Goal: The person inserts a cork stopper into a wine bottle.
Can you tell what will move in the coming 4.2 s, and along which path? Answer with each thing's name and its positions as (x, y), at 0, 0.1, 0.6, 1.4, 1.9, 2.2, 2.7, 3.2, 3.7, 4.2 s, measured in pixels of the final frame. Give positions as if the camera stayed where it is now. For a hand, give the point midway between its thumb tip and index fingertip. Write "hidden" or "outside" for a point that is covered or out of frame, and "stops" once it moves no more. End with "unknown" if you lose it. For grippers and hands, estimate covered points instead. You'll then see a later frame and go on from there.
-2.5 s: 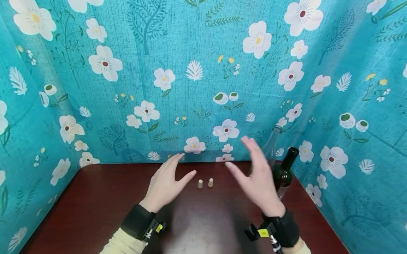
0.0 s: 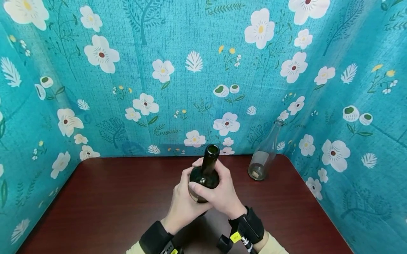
dark green wine bottle: (205, 178) (202, 183) (197, 196) stops
small beige cork stopper: (211, 176) (211, 176) (211, 176) (211, 176) (211, 174) (215, 174) (217, 164) (220, 150) (213, 142) (201, 154)
left hand: (203, 183) (201, 189) (197, 200) stops
right hand: (189, 172) (186, 177) (182, 189) (212, 163) (205, 174) (208, 176) (216, 167) (214, 147) (209, 142) (197, 155)

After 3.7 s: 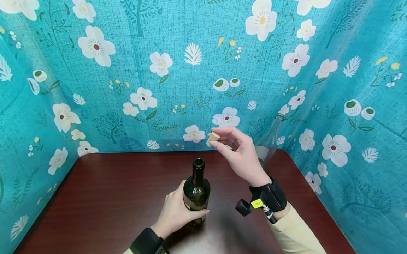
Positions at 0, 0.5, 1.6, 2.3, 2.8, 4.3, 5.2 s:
dark green wine bottle: (196, 193) (197, 193) (197, 194) (197, 194) (197, 193) (146, 151) (132, 154)
small beige cork stopper: (213, 139) (201, 152) (200, 160) (200, 158) (200, 158) (140, 114) (120, 119)
left hand: (198, 194) (198, 194) (198, 196) (198, 196) (197, 195) (147, 156) (132, 160)
right hand: (208, 138) (196, 151) (190, 164) (191, 168) (192, 190) (197, 206) (241, 176)

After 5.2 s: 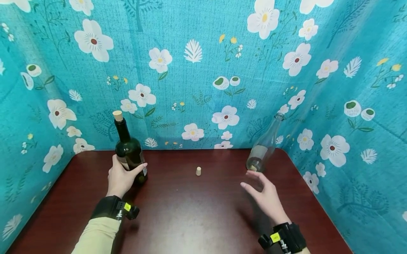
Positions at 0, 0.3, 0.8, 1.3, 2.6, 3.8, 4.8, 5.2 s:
clear glass bottle: (263, 147) (263, 147) (264, 147) (263, 147) (208, 166) (201, 203) stops
left hand: (129, 158) (130, 159) (125, 159) (136, 168) (201, 172) (196, 202) stops
right hand: (240, 175) (263, 150) (260, 142) (259, 143) (199, 168) (194, 203) (201, 171) (195, 170)

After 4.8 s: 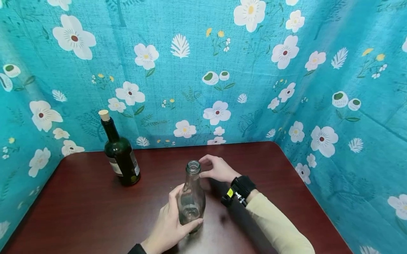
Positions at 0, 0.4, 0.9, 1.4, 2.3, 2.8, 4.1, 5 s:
small beige cork stopper: hidden hidden hidden (201, 164) (209, 142) (196, 156) (192, 164) (194, 162)
right hand: (194, 168) (188, 167) (186, 168) (194, 160) (200, 140) (189, 156) (180, 170) (180, 177)

